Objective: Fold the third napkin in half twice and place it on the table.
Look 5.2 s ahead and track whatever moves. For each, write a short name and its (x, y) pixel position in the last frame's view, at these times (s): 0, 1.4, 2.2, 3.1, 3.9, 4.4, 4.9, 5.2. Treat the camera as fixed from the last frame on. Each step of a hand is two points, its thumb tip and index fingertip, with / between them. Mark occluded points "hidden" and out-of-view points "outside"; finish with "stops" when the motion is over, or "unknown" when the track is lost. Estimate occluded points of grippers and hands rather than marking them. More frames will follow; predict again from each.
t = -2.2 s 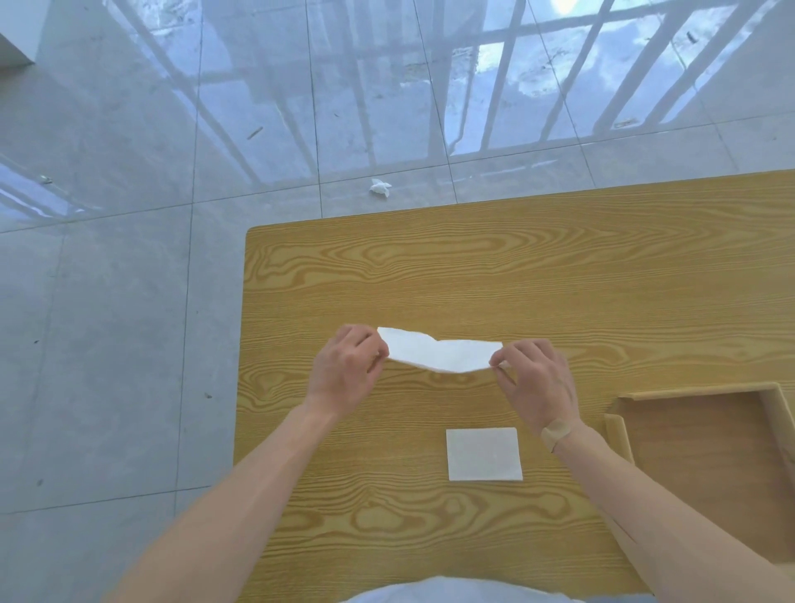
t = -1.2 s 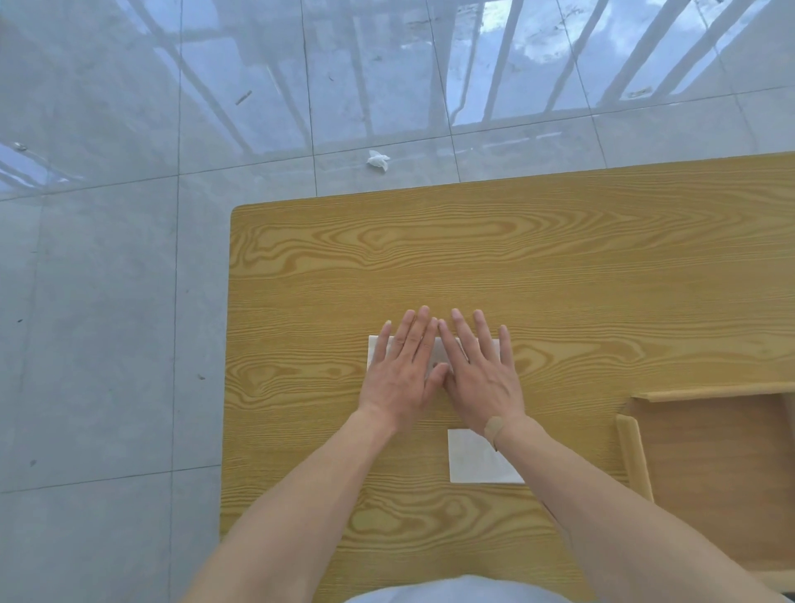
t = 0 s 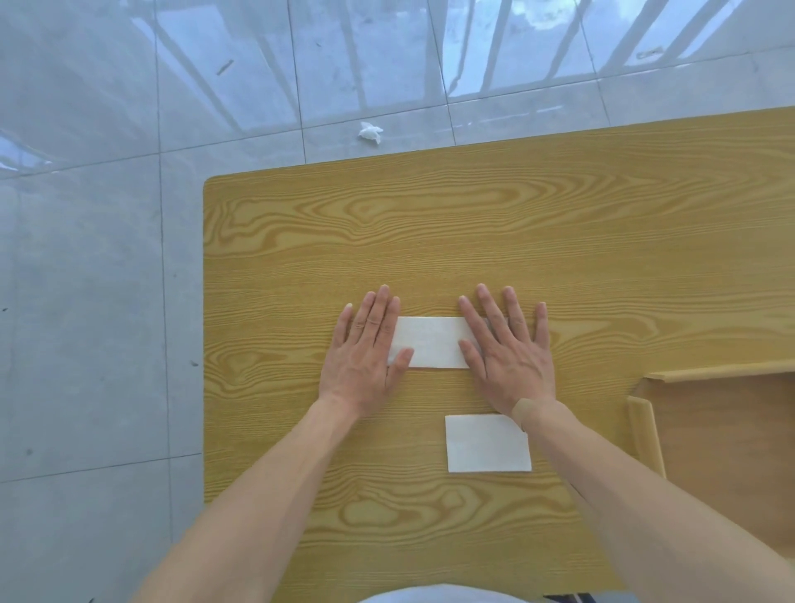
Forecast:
white paper napkin: (432, 342) (430, 344) (445, 343) (478, 336) (462, 339) stops
left hand: (401, 346)/(382, 301) (372, 347)/(366, 332) (410, 314)/(405, 314) (494, 328)/(480, 318) (435, 346)/(429, 317) (453, 346)/(435, 299) (443, 348)/(428, 310) (440, 347)/(428, 325)
right hand: (469, 339)/(474, 298) (531, 369)/(541, 323) (530, 369)/(540, 324) (530, 369)/(539, 323) (493, 343)/(487, 311) (464, 335)/(474, 289) (478, 343)/(480, 304) (477, 343)/(487, 316)

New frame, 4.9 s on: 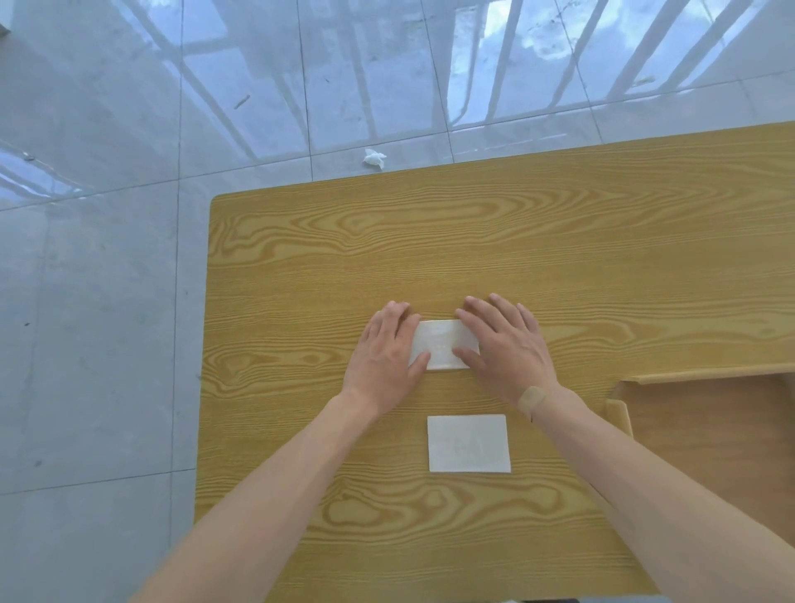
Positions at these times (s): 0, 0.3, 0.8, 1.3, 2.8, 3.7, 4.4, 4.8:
white paper napkin: (443, 344) (443, 346) (451, 356) (465, 427) (468, 444) stops
left hand: (426, 351)/(412, 316) (423, 350)/(412, 329) (426, 364)/(429, 328) (430, 424)/(431, 422) (433, 440)/(427, 438) (433, 438)/(423, 439) (442, 437)/(432, 411) (437, 443)/(437, 417)
right hand: (459, 347)/(462, 311) (459, 347)/(467, 321) (470, 360)/(472, 337) (493, 427)/(498, 423) (502, 440)/(508, 444) (498, 437)/(509, 441) (487, 449)/(490, 414) (489, 444)/(489, 410)

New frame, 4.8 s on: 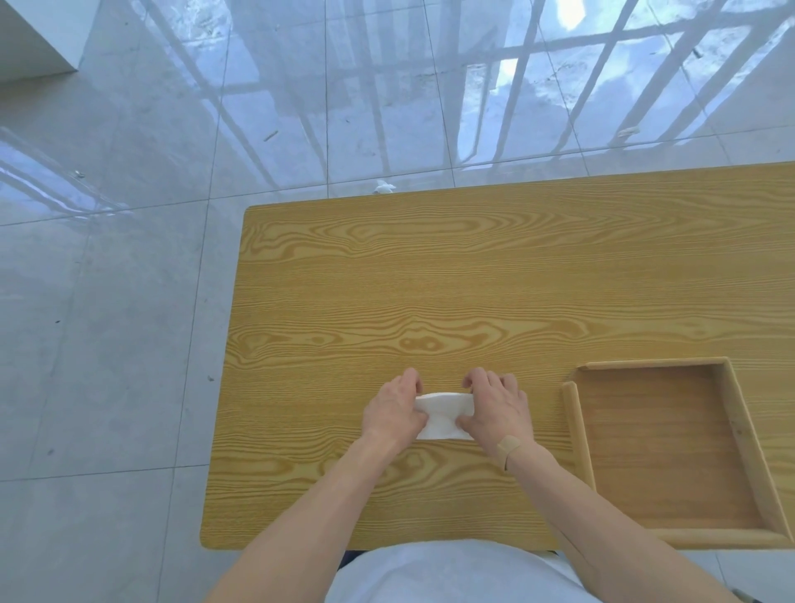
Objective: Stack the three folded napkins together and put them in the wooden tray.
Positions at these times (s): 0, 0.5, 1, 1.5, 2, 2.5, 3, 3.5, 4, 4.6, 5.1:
white paper napkin: (443, 414) (444, 422) (444, 430) (461, 451) (561, 524) outside outside (725, 497) (672, 467) (671, 454) (665, 450)
stack of folded white napkins: (443, 416) (443, 416) (444, 423) (462, 446) (555, 511) (711, 578) (771, 566) (703, 489) (656, 464) (653, 453) (647, 450)
left hand: (419, 411)/(420, 391) (422, 426)/(423, 418) (420, 435)/(423, 424) (432, 449)/(433, 435) (513, 494)/(519, 488) (691, 567)/(694, 562) (752, 558)/(753, 553) (672, 479)/(671, 478) (630, 464)/(628, 463) (632, 446)/(631, 446) (624, 439)/(621, 440)
right hand: (462, 415)/(464, 387) (466, 430)/(471, 420) (468, 444)/(469, 436) (491, 462)/(494, 450) (602, 550)/(603, 535) outside outside (765, 503)/(768, 502) (705, 466)/(706, 462) (704, 451)/(703, 447) (703, 446)/(702, 441)

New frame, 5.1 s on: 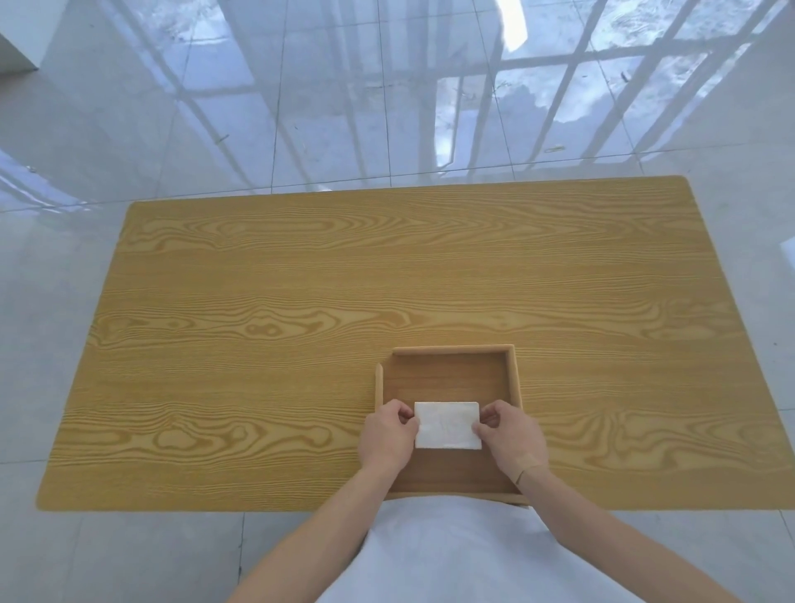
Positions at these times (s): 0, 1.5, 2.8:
left hand: (414, 414)/(414, 415) (423, 452)/(417, 403) (419, 450)/(414, 401)
right hand: (478, 421)/(480, 417) (481, 462)/(481, 413) (476, 458)/(477, 407)

